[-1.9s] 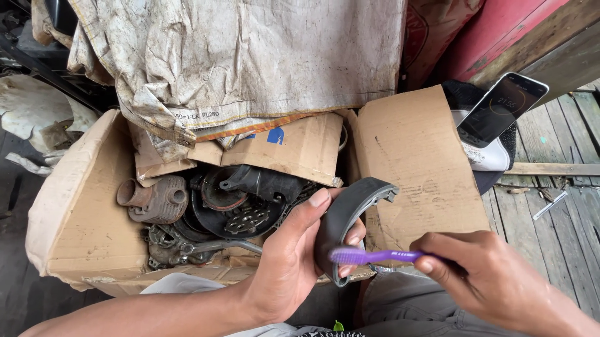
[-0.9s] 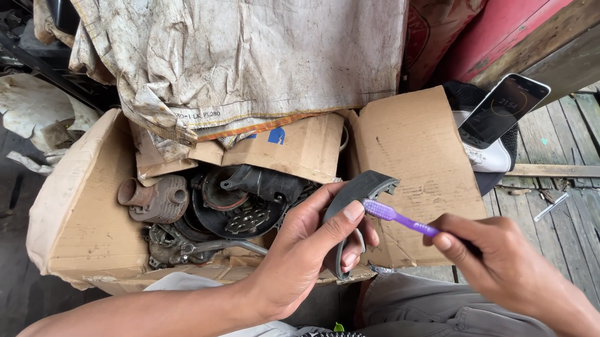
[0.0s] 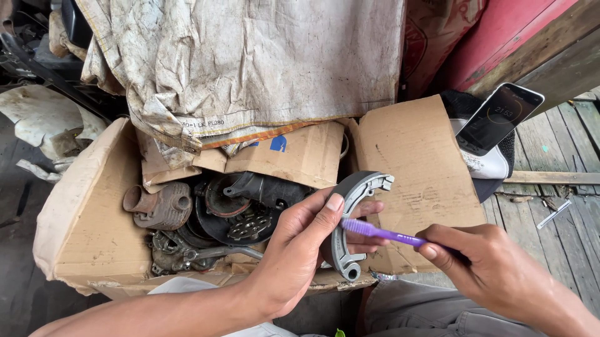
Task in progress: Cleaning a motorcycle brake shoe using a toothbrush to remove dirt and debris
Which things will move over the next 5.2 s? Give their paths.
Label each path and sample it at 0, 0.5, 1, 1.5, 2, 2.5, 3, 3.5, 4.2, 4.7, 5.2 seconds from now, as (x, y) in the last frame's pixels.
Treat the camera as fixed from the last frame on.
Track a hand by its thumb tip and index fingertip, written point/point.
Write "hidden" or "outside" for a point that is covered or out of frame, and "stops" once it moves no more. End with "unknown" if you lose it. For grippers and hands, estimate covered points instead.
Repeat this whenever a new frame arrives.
curved grey brake shoe: (343, 213) (345, 220) (344, 223) (345, 221) (345, 224) (338, 227) (341, 234) (341, 226) stops
purple toothbrush: (398, 238) (405, 235) (396, 252) (403, 238) (401, 243) (395, 248) (408, 234) (394, 257) (407, 231) (392, 264) (401, 244)
left hand: (339, 199)/(368, 189) (346, 204)/(380, 197) (341, 204)/(359, 221) (345, 203)/(377, 200) (346, 205)/(377, 205) (347, 201)/(375, 207) (353, 211)/(381, 206) (347, 199)/(374, 208) (350, 200)/(382, 204) (350, 203)/(379, 207) (349, 203)/(379, 199)
right hand: (425, 250)/(422, 254) (433, 245)/(427, 242) (421, 264)/(415, 261) (424, 250)/(426, 260) (426, 251)/(421, 257) (421, 258)/(415, 254) (431, 242)/(426, 234) (419, 263)/(419, 260) (431, 241)/(420, 234) (415, 269)/(434, 280) (422, 254)/(412, 243)

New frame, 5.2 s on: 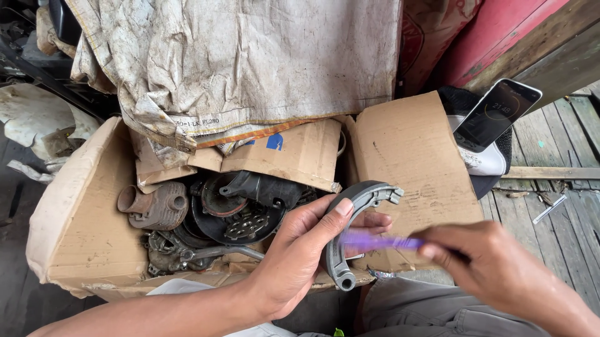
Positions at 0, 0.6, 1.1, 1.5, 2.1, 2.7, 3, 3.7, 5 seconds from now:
purple toothbrush: (399, 243) (406, 232) (403, 232) (403, 233) (403, 234) (403, 237) (395, 252) (402, 247) (408, 234)
right hand: (420, 254)/(411, 243) (429, 246)/(420, 238) (427, 245)/(417, 236) (425, 247)/(417, 238) (432, 249)/(424, 235) (429, 254)/(418, 243) (426, 264)/(411, 249) (429, 260)/(417, 244) (436, 249)/(423, 231)

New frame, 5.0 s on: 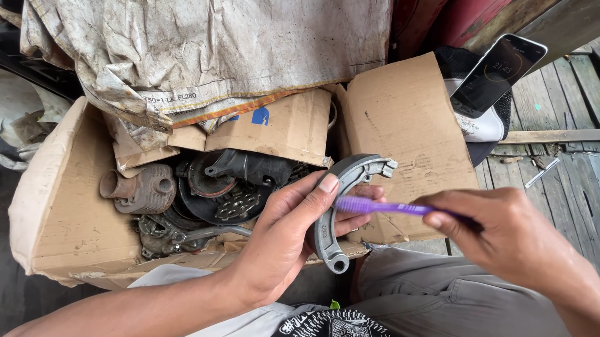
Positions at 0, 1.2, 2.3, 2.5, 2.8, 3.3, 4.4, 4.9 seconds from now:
purple toothbrush: (401, 208) (390, 233) (397, 214) (398, 215) (393, 223) (395, 226) (399, 214) (395, 227)
right hand: (430, 222)/(416, 204) (420, 241)/(415, 234) (425, 224)/(409, 209) (424, 228)/(410, 211) (424, 233)/(417, 224) (423, 236)/(416, 224) (428, 224)/(416, 213) (422, 237)/(414, 227)

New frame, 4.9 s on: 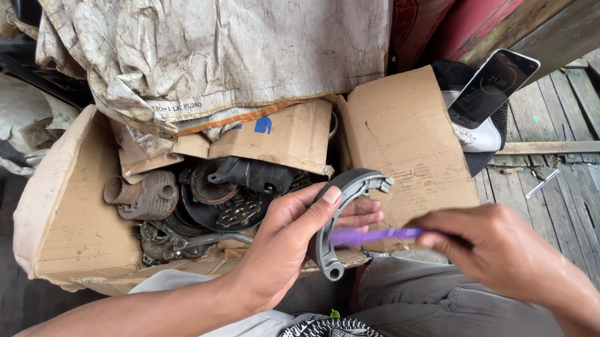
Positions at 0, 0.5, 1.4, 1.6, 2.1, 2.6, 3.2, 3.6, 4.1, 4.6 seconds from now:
purple toothbrush: (394, 234) (394, 241) (396, 232) (405, 217) (401, 221) (394, 239) (406, 209) (400, 218) (388, 247) (390, 247)
right hand: (420, 244)/(413, 234) (418, 249)/(414, 244) (420, 244)/(410, 233) (431, 228)/(416, 217) (429, 233)/(416, 223) (418, 250)/(411, 238) (431, 226)/(421, 200) (424, 233)/(412, 218) (412, 254)/(421, 261) (414, 256)/(422, 262)

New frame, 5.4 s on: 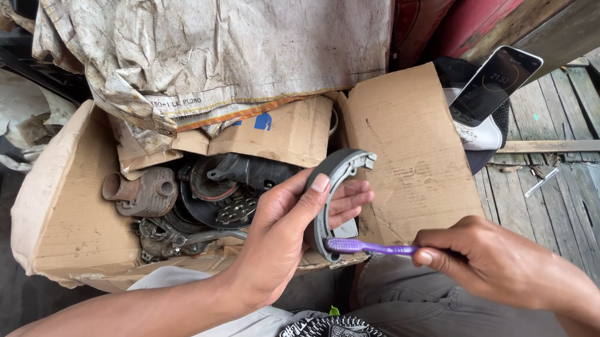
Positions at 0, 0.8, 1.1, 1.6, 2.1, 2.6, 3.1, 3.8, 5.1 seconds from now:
curved grey brake shoe: (323, 195) (320, 177) (301, 163) (292, 159) (327, 167) (291, 155) (330, 196) stops
purple toothbrush: (390, 250) (400, 218) (417, 214) (398, 230) (399, 230) (422, 211) (423, 191) (407, 211) (403, 205)
left hand: (325, 181)/(354, 169) (327, 177)/(348, 153) (297, 176)/(323, 137) (288, 170)/(317, 141) (340, 204)/(340, 150) (292, 187)/(314, 146) (332, 189)/(362, 168) (346, 200)/(365, 181) (328, 184)/(351, 180)
right hand: (416, 258)/(441, 271) (433, 233)/(432, 221) (447, 229)/(443, 226) (427, 243)/(418, 232) (427, 245)/(426, 225) (453, 229)/(448, 223) (452, 215)/(447, 200) (433, 224)/(420, 203) (432, 222)/(422, 212)

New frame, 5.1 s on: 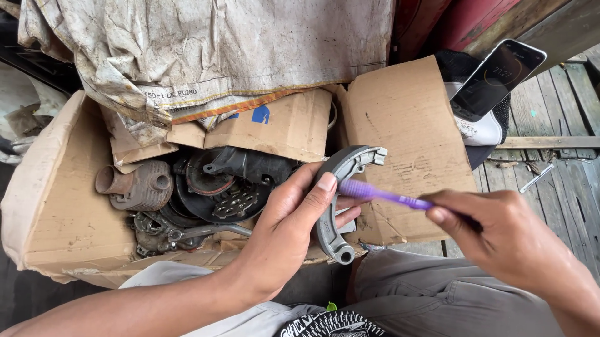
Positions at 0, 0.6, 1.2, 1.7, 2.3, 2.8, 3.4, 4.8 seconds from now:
curved grey brake shoe: (330, 195) (330, 198) (327, 193) (330, 193) (326, 177) (336, 188) (336, 203) (342, 201)
purple toothbrush: (403, 200) (398, 214) (390, 236) (393, 248) (395, 231) (397, 222) (425, 189) (408, 206)
left hand: (329, 179)/(353, 175) (335, 180)/(364, 169) (331, 179)/(360, 165) (339, 184)/(364, 173) (337, 182)/(355, 158) (346, 188)/(372, 163) (363, 221)/(374, 190) (351, 230)/(364, 189)
right hand: (433, 218)/(422, 207) (426, 231)/(411, 231) (423, 245)/(415, 244) (420, 254)/(424, 263) (430, 239)/(417, 227) (427, 231)/(410, 208) (458, 199)/(445, 180) (439, 205)/(425, 180)

